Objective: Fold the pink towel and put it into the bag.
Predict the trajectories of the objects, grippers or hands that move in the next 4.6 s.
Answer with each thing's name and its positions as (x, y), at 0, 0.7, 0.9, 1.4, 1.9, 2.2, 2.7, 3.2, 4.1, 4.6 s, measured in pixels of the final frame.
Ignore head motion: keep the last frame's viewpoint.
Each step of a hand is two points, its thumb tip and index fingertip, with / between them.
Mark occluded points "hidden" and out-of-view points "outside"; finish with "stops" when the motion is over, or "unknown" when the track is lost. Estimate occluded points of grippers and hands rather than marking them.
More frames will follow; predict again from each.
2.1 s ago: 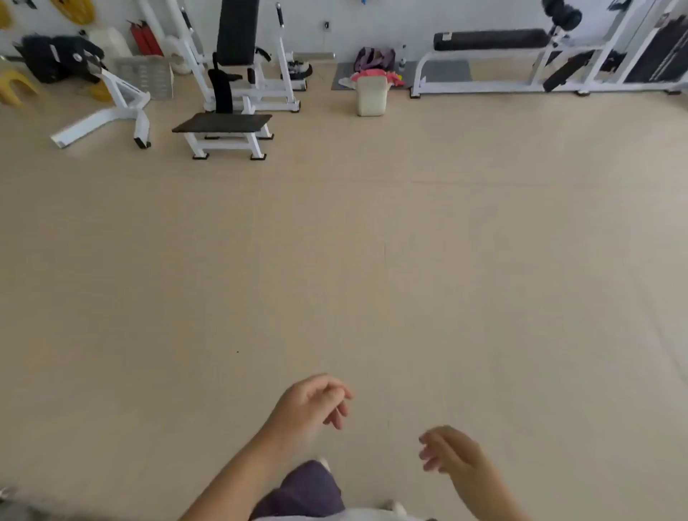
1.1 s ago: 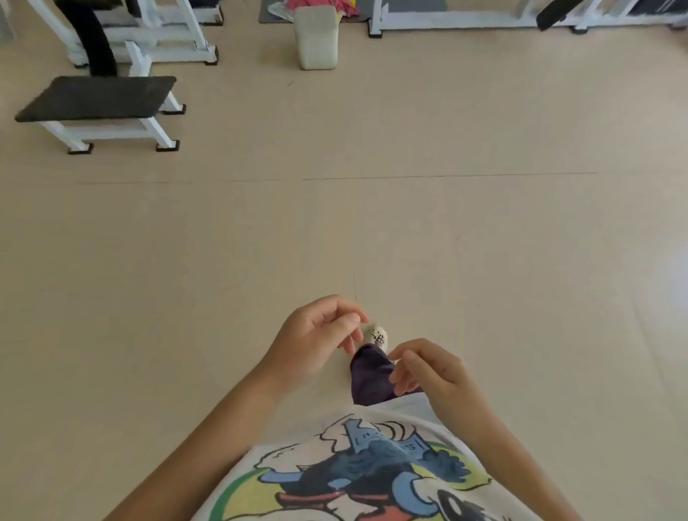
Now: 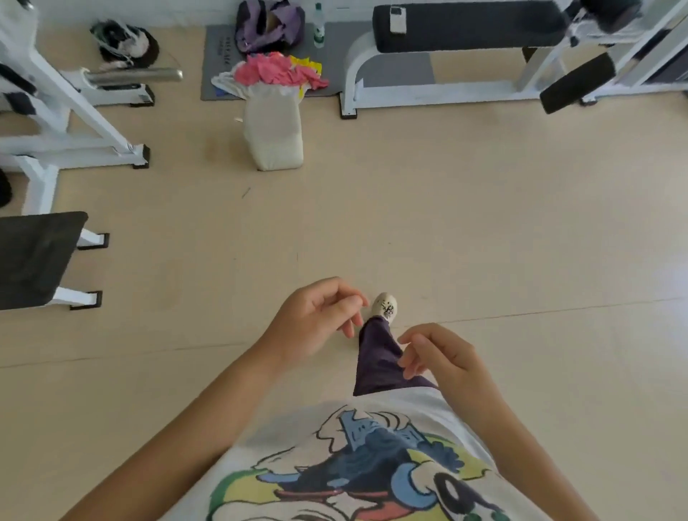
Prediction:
pink towel: (265, 69) (265, 69) (265, 69) (265, 69) (265, 69) (265, 69) (265, 69) (265, 69) (268, 66) outside
left hand: (356, 301)/(365, 308) (321, 25)/(331, 19) outside outside outside outside outside outside/(252, 0) (267, 55)/(265, 57) outside
right hand: (416, 339)/(401, 345) outside outside outside outside outside outside outside (280, 57)/(283, 59) outside

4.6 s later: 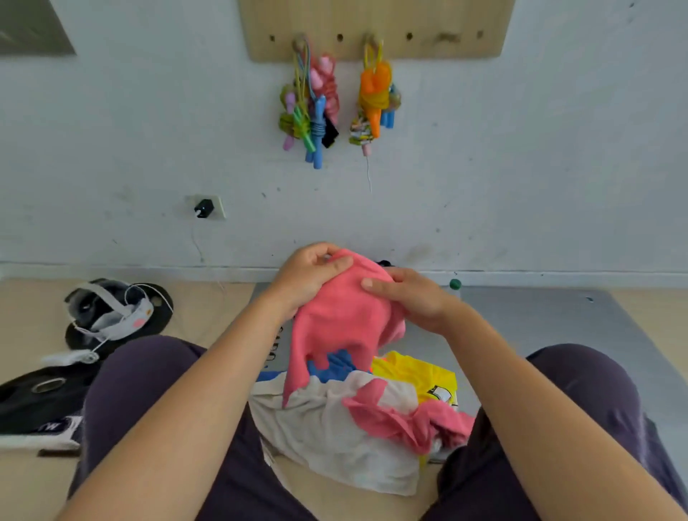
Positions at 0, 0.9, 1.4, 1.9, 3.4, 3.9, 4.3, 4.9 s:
pink towel: (344, 315) (386, 300) (346, 286) (362, 300) (357, 305) (366, 291) (357, 306) (376, 300)
left hand: (352, 259)/(351, 262) (361, 271)/(358, 278) (361, 252)/(360, 266) (360, 259)/(362, 263) (361, 276)/(358, 282) (354, 247)/(335, 268) (374, 280)/(375, 277) (375, 281)/(368, 290)
right hand: (358, 287)/(351, 290) (379, 257)/(384, 256) (356, 283)/(366, 274) (368, 265)/(368, 268) (367, 279)/(369, 282) (379, 273)/(380, 276) (372, 276)/(361, 263) (368, 276)/(361, 281)

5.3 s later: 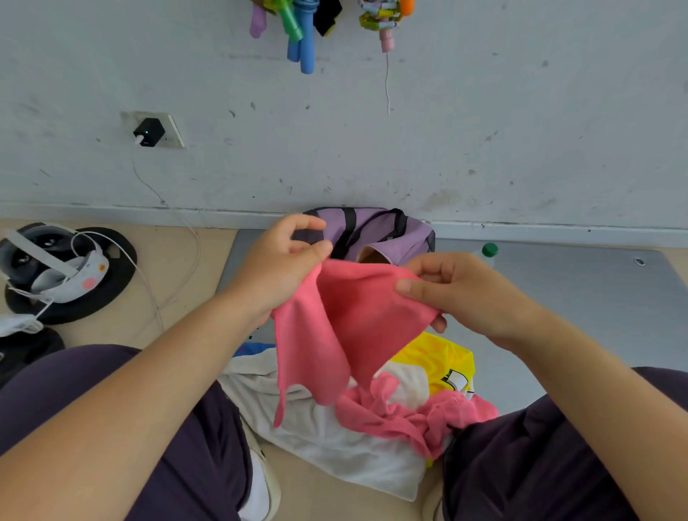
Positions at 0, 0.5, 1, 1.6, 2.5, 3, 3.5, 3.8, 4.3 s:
pink towel: (349, 322) (387, 346) (355, 340) (391, 356) (382, 350) (367, 324) (383, 305) (375, 295) (390, 295)
left hand: (332, 243)/(330, 229) (366, 275)/(369, 267) (368, 272)/(378, 271) (371, 274)/(389, 275) (385, 294)/(392, 285) (343, 250)/(355, 251) (330, 242)/(336, 245) (310, 244)/(315, 247) (301, 237)/(307, 246)
right hand: (397, 286)/(399, 295) (384, 293)/(375, 280) (387, 282)/(383, 281) (378, 283)/(387, 284) (384, 285)/(400, 279) (388, 325)/(394, 315) (407, 286)/(416, 283) (454, 260)/(450, 255) (469, 239)/(466, 239)

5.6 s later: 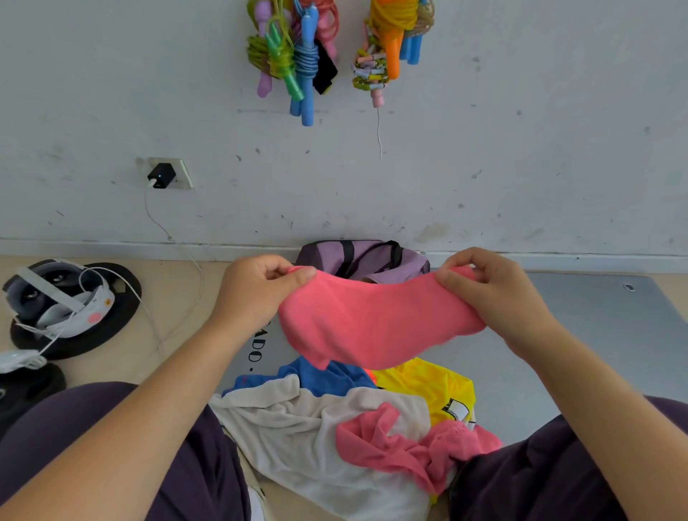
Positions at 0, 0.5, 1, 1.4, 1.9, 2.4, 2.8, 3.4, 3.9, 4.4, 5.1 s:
pink towel: (376, 320) (358, 380) (378, 364) (356, 348) (373, 315) (378, 314) (364, 327) (370, 316) (373, 318) (389, 349) (388, 301)
left hand: (310, 270)/(303, 280) (362, 308)/(370, 307) (374, 305)/(382, 311) (346, 290)/(344, 287) (325, 286)/(330, 283) (358, 282)/(373, 283) (348, 286)/(358, 282) (338, 272)/(343, 254) (336, 290)/(335, 280) (368, 311)/(376, 301) (366, 320)/(362, 275)
right hand: (439, 272)/(441, 271) (380, 326)/(373, 332) (382, 308)/(391, 306) (409, 314)/(409, 309) (412, 306)/(409, 285) (442, 245)/(438, 266) (414, 283)/(394, 276) (418, 273)/(416, 261) (415, 294)/(417, 280) (432, 258)/(424, 268) (413, 282)/(416, 265)

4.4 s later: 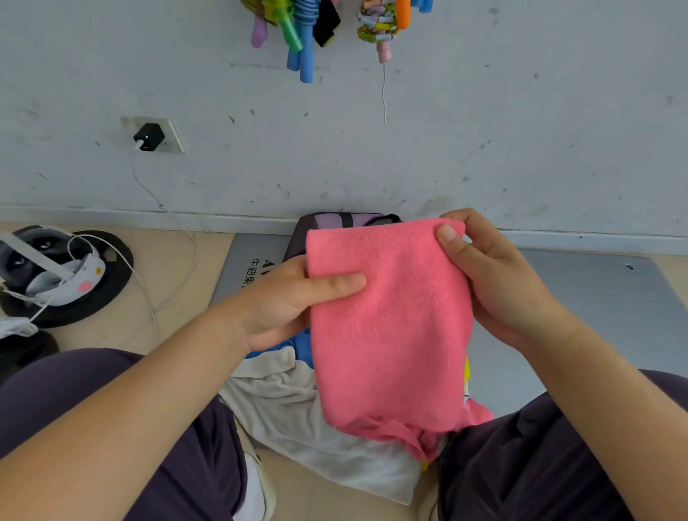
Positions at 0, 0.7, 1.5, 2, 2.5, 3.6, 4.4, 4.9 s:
pink towel: (390, 322) (391, 272) (359, 292) (393, 251) (373, 233) (379, 249) (385, 252) (336, 265)
purple duffel bag: (339, 221) (339, 221) (339, 221) (339, 221) (339, 221) (348, 232) (356, 256) (355, 260)
left hand: (370, 282)/(378, 272) (366, 292)/(363, 244) (337, 233)/(334, 242) (327, 219)/(313, 211) (369, 223)/(366, 220) (329, 257)/(322, 237) (340, 274)/(330, 232) (332, 279)/(323, 234)
right hand: (441, 226)/(431, 238) (419, 252)/(423, 234) (390, 300)/(389, 282) (425, 211)/(418, 214) (387, 214)/(398, 222) (384, 256)/(388, 258) (392, 260)/(393, 253) (337, 277)/(347, 276)

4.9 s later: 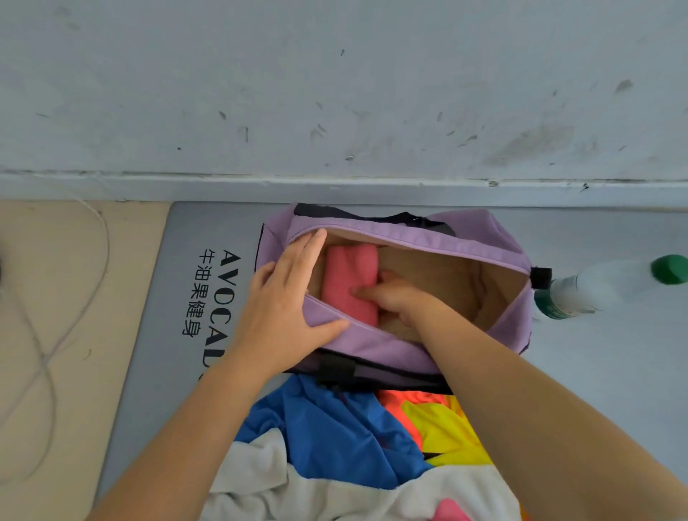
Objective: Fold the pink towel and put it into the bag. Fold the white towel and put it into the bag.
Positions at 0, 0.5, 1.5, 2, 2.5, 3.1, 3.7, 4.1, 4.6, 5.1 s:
pink towel: (349, 281) (312, 289) (318, 248) hidden hidden hidden hidden hidden hidden hidden
white towel: (323, 496) (323, 496) (323, 496) outside hidden outside outside outside outside outside
purple duffel bag: (396, 295) (328, 324) hidden hidden hidden hidden hidden hidden hidden hidden
left hand: (347, 325)/(322, 232) (333, 333)/(306, 245) (377, 373)/(371, 360) (412, 479)/(400, 506) unknown
right hand: (349, 290)/(365, 277) (320, 293)/(337, 271) (436, 439)/(458, 424) (473, 478)/(541, 515) unknown

